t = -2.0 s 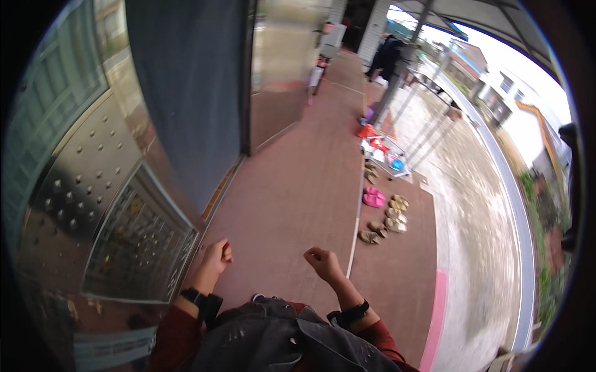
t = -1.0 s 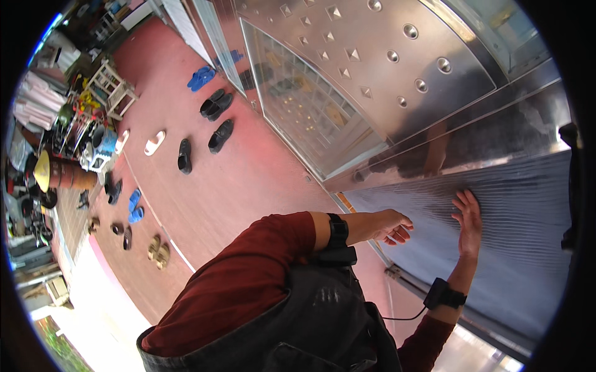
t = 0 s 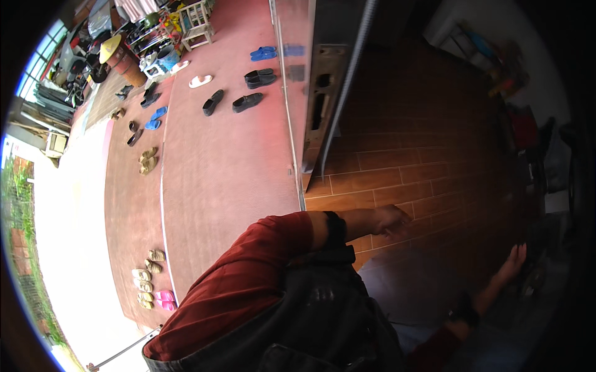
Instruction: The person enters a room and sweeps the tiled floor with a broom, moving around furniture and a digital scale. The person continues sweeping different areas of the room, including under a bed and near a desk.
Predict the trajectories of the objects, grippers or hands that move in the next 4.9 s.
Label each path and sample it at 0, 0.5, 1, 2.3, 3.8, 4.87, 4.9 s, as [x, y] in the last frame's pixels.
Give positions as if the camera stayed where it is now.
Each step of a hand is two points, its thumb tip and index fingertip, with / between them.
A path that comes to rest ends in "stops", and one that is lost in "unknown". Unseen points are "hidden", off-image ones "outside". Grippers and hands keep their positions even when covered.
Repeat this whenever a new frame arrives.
gray mesh door curtain: [438, 279] [468, 299] [409, 342] hidden hidden hidden hidden
left hand: [410, 220]/[409, 225] [458, 209]/[456, 216] [469, 242]/[466, 245] [519, 268]/[515, 270] [529, 313]/[525, 317] [508, 360]/[506, 363] [508, 360]/[505, 363]
right hand: [517, 248]/[523, 244] [507, 312]/[513, 311] [405, 353]/[408, 353] [554, 285]/[556, 281] [530, 318]/[530, 319] [501, 367]/[501, 367] [498, 371]/[498, 371]

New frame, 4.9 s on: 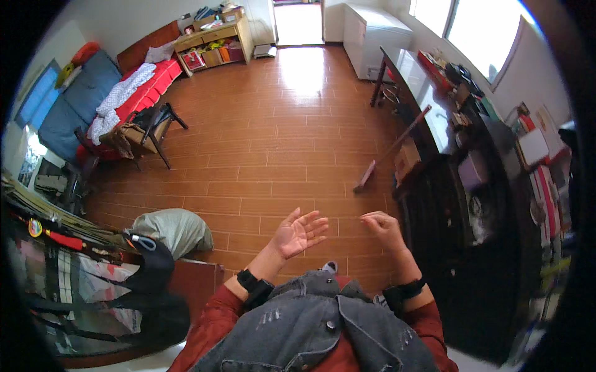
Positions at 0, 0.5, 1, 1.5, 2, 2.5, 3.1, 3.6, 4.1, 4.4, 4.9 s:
pink broom with metal handle: [394, 146] [394, 146] [394, 146] [394, 156] [390, 160] [378, 150] [367, 133] [389, 145] [358, 130] [396, 138] [399, 154]
left hand: [298, 210]/[318, 213] [300, 174]/[300, 175] [350, 112]/[350, 115] [343, 121]/[345, 122] [346, 113]/[348, 114] [332, 106]/[334, 109] [325, 106]/[328, 107] [324, 106]/[325, 108] [331, 104]/[333, 106] [328, 112]/[330, 115] [325, 121]/[328, 124]
right hand: [368, 221]/[365, 220] [412, 161]/[409, 160] [430, 118]/[433, 119] [420, 119]/[422, 122] [424, 133]/[417, 132] [376, 119]/[379, 120] [375, 101]/[376, 106] [378, 115]/[382, 118] [374, 98]/[374, 103] [388, 115]/[394, 118] [382, 133]/[382, 135]

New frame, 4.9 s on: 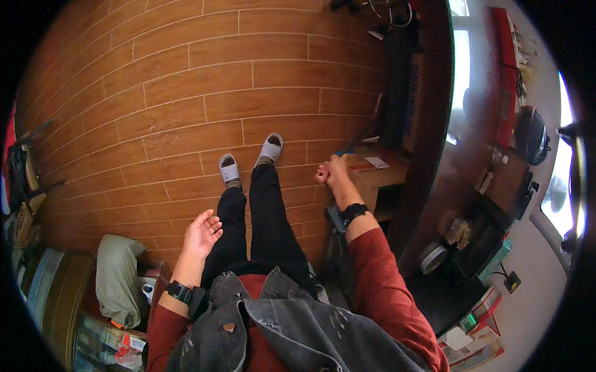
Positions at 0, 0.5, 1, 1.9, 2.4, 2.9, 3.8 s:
pink broom with metal handle: [356, 139] [269, 159] [256, 148] [271, 97] [374, 58] outside outside
left hand: [205, 213]/[211, 212] [192, 207]/[198, 206] [198, 207]/[205, 206] [202, 191]/[211, 190] [177, 86]/[188, 85] outside outside
right hand: [332, 154]/[330, 160] [258, 195]/[262, 189] [302, 195]/[294, 172] [279, 127]/[279, 124] [380, 108]/[378, 106] outside outside

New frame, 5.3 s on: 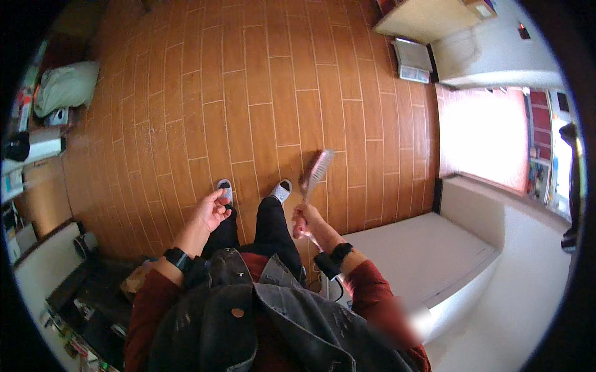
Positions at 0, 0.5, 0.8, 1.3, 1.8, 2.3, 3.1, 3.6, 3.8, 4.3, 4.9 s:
pink broom with metal handle: [306, 193] [259, 138] [319, 150] [395, 158] [295, 89] [352, 75] [328, 39] [358, 20] [392, 27] [388, 16] outside
left hand: [219, 189]/[224, 192] [217, 175]/[223, 176] [234, 138]/[241, 139] [285, 130]/[290, 134] [259, 127]/[265, 127] [254, 62]/[260, 63] [294, 48]/[302, 47] [299, 7]/[305, 7] outside outside outside
right hand: [295, 206]/[298, 211] [265, 160]/[266, 162] [342, 193]/[340, 179] [388, 166]/[393, 171] [300, 105]/[305, 110] [389, 106]/[381, 100] [332, 51]/[336, 53] [392, 36]/[382, 35] [412, 42]/[407, 44] [387, 25]/[389, 25] outside

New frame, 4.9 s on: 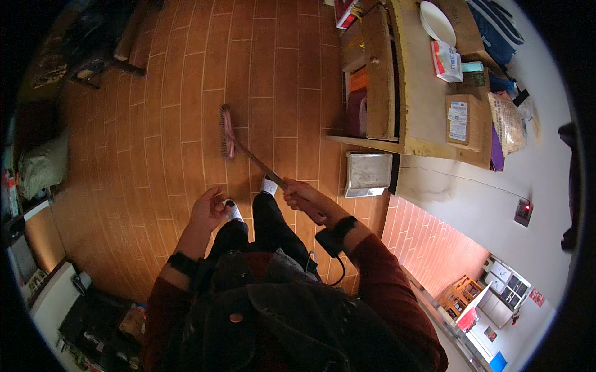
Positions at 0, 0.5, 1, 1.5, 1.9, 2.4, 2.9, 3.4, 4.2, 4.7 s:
pink broom with metal handle: [258, 163] [312, 159] [264, 149] [297, 158] [242, 143] [296, 187] [350, 252] [381, 259] [392, 269] [425, 240]
left hand: [214, 187]/[219, 190] [217, 183]/[222, 184] [211, 175]/[216, 176] [216, 151]/[219, 154] [202, 126]/[205, 129] [219, 134]/[223, 137] [298, 190]/[300, 193] [352, 218]/[350, 221] [376, 193]/[375, 196] [389, 175]/[387, 178]
right hand: [286, 193]/[281, 180] [307, 185]/[308, 175] [277, 174]/[276, 172] [287, 184]/[289, 179] [254, 172]/[250, 166] [301, 233]/[303, 213] [346, 272]/[344, 273] [360, 273]/[363, 271] [379, 294]/[381, 285] [422, 268]/[419, 262]

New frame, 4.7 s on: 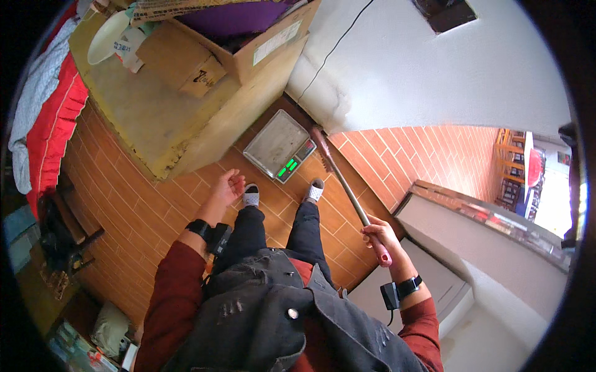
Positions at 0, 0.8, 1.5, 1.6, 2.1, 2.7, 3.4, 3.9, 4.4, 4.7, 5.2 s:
pink broom with metal handle: [346, 189] [337, 131] [336, 135] [340, 142] [374, 175] [362, 157] [370, 220] [349, 245] [389, 254] [375, 268] [331, 285]
left hand: [231, 169]/[236, 171] [249, 211]/[254, 210] [252, 209]/[257, 207] [251, 212]/[256, 210] [262, 206]/[268, 205] [275, 213]/[280, 212] [267, 243]/[272, 243] [277, 261]/[283, 260] [298, 291]/[302, 290] [298, 305]/[303, 303] [266, 319]/[270, 318]
right hand: [366, 229]/[362, 218] [355, 133]/[356, 137] [356, 133]/[359, 139] [364, 140]/[366, 147] [401, 171]/[401, 177] [385, 158]/[386, 165] [388, 243]/[384, 239] [367, 257]/[367, 257] [399, 268]/[397, 268] [372, 277]/[378, 279] [344, 295]/[347, 297]

